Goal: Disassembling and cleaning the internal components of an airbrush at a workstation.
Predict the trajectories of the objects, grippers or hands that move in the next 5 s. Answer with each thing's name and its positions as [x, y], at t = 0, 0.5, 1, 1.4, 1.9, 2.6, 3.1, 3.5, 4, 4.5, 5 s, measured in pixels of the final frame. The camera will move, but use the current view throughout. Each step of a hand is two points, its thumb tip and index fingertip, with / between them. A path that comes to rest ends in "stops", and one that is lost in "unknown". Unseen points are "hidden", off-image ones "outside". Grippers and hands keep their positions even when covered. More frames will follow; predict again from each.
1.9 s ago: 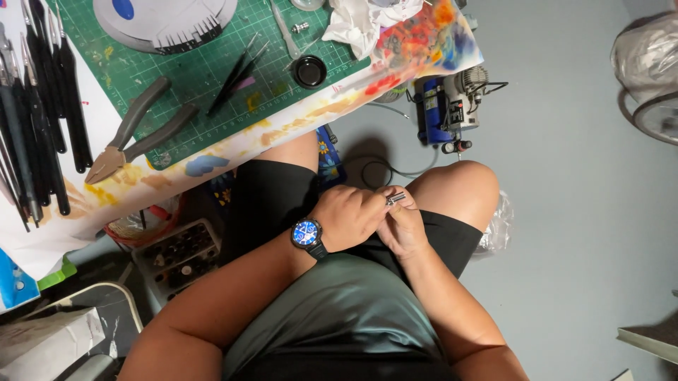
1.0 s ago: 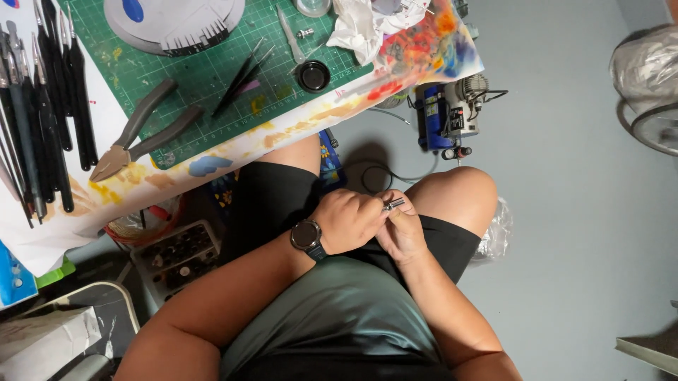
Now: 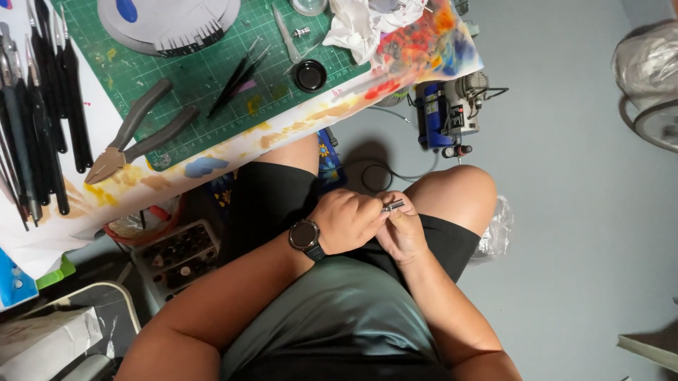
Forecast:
silver airbrush body: [391, 205] [392, 207] [376, 184] [373, 190] [374, 192] [373, 191] [373, 192] [372, 192] [368, 187] [372, 191] [363, 205]
left hand: [385, 215]/[368, 213] [386, 217]/[372, 211] [372, 189]/[377, 196] [370, 184]/[374, 200] [372, 184]/[376, 199] [371, 184]/[375, 200] [371, 184]/[374, 200] [369, 186]/[373, 200] [382, 197]/[376, 202] [371, 198]/[370, 203] [350, 213]/[351, 208]
right hand: [390, 207]/[385, 201] [391, 207]/[384, 201] [388, 199]/[382, 196] [386, 196]/[385, 192] [382, 194]/[383, 191] [401, 191]/[398, 188] [400, 192]/[396, 191] [398, 193]/[394, 190] [376, 138]/[383, 127] [333, 55]/[339, 56] [311, 69]/[295, 58]

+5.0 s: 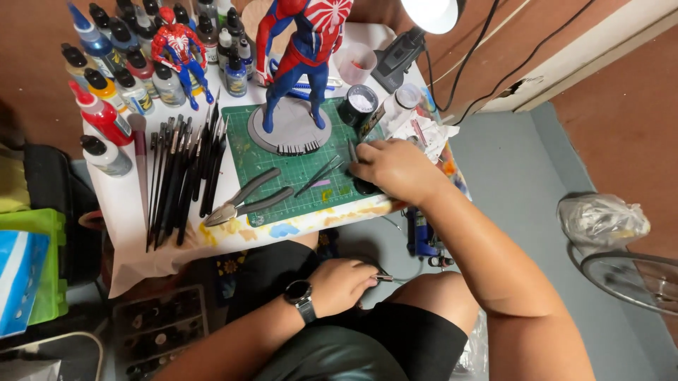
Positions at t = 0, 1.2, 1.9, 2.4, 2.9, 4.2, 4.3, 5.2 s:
silver airbrush body: [382, 277] [362, 176] [367, 177] [366, 176] [372, 185] stops
clear plastic pipette: [353, 151] [386, 188] [383, 189] [382, 186] [400, 180] hidden hidden [385, 182]
left hand: [371, 282]/[371, 279] [354, 188]/[350, 181] [359, 186]/[355, 179] [358, 185]/[354, 179] [363, 189]/[360, 183] [366, 189]/[361, 189] [365, 188]/[361, 188] [367, 187]/[361, 183]
right hand: [367, 174]/[357, 165] [390, 186]/[394, 182] [386, 190]/[392, 188] [385, 189]/[387, 182] [407, 180]/[407, 174] [390, 185]/[388, 176] [391, 184]/[387, 176] [388, 178]/[392, 175]

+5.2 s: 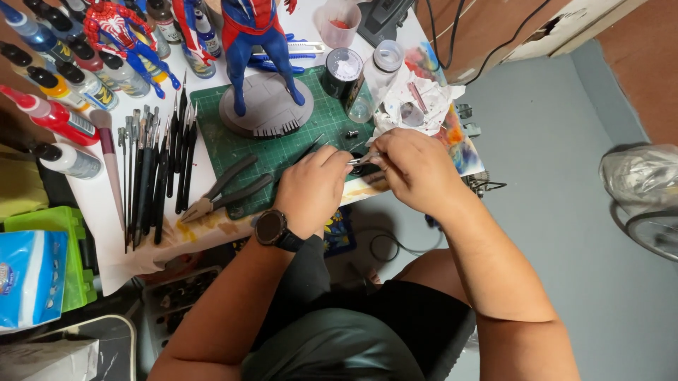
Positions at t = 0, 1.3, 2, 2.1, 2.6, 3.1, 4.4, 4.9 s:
clear plastic pipette: [368, 158] [387, 179] [380, 178] [378, 177] [386, 169] [392, 163] [381, 167] [384, 166]
left hand: [353, 163]/[348, 158] [347, 180]/[355, 162] [358, 172]/[355, 157] [360, 169]/[350, 157] [358, 166]/[347, 163] [347, 156]/[338, 156] [347, 162]/[346, 157] [348, 168]/[349, 161]
right hand: [371, 153]/[376, 149] [394, 186]/[394, 171] [388, 186]/[387, 172] [387, 185]/[385, 171] [376, 174]/[374, 164] [405, 160]/[403, 161] [389, 167]/[388, 160] [390, 169]/[390, 163]

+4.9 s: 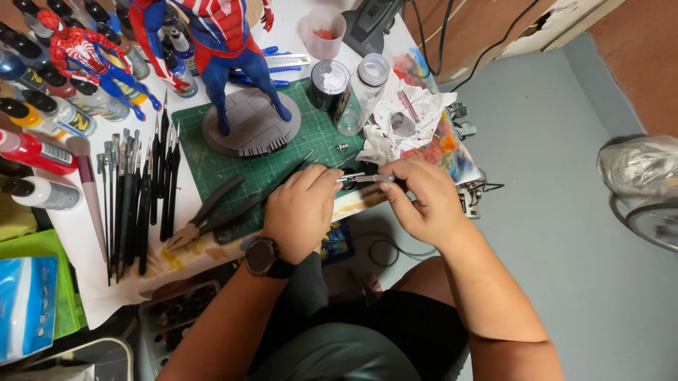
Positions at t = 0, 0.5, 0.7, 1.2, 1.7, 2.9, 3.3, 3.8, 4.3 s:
clear plastic pipette: [374, 178] [368, 182] [366, 185] [370, 190] [366, 188] [366, 179] [369, 173] [347, 139] [358, 140]
right hand: [380, 181]/[379, 174] [374, 184]/[372, 176] [373, 190]/[371, 179] [380, 197]/[378, 184] [375, 195]/[372, 181] [365, 184]/[366, 173] [374, 177]/[374, 169] [356, 146]/[350, 135] [364, 149]/[359, 136]

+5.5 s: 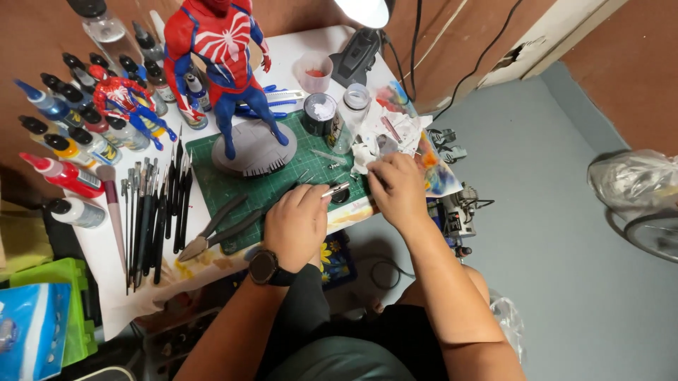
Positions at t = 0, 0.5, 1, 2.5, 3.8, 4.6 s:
silver airbrush body: [335, 189] [337, 190] [370, 186] [456, 232] [404, 245] [398, 240]
crumpled white tissue: [364, 155] [400, 149] [399, 187] [443, 226] [405, 239] [398, 240]
left hand: [330, 193]/[325, 185] [335, 196]/[329, 183] [363, 193]/[363, 183] [447, 239]/[448, 228] [411, 252]/[406, 222] [415, 266]/[394, 228]
right hand: [367, 173]/[369, 168] [406, 164]/[408, 168] [412, 199]/[417, 188] [444, 227]/[438, 222] [407, 245]/[409, 228] [397, 243]/[403, 230]

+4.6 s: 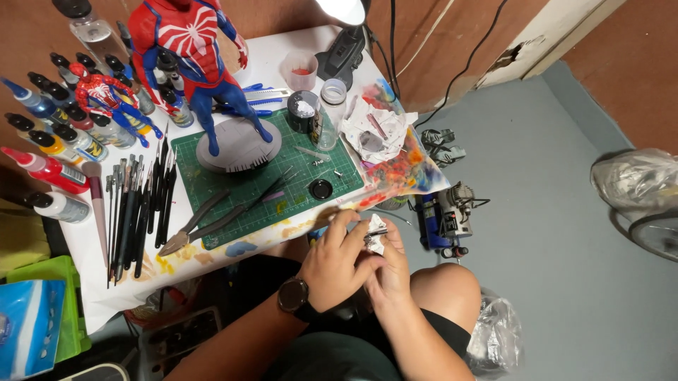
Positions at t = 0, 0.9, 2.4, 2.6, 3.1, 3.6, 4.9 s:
silver airbrush body: [375, 234] [339, 222] [338, 226] [338, 226] [339, 233] [340, 235] [343, 237]
crumpled white tissue: [376, 234] [336, 217] [335, 217] [335, 217] [339, 221] stops
thin dark cleaning brush: hidden [386, 145] [359, 237] [359, 238] [344, 236] [347, 239] [363, 247]
left hand: [389, 259]/[369, 221] [327, 223]/[330, 216] [329, 219]/[335, 212] [330, 219]/[334, 212] [331, 224]/[336, 220] [334, 228]/[338, 224] [332, 230]/[340, 226]
right hand: [375, 237]/[382, 224] [389, 146]/[386, 143] [349, 230]/[344, 228] [348, 231]/[343, 227] [340, 234]/[339, 233] [343, 238]/[339, 234] [348, 238]/[345, 235]

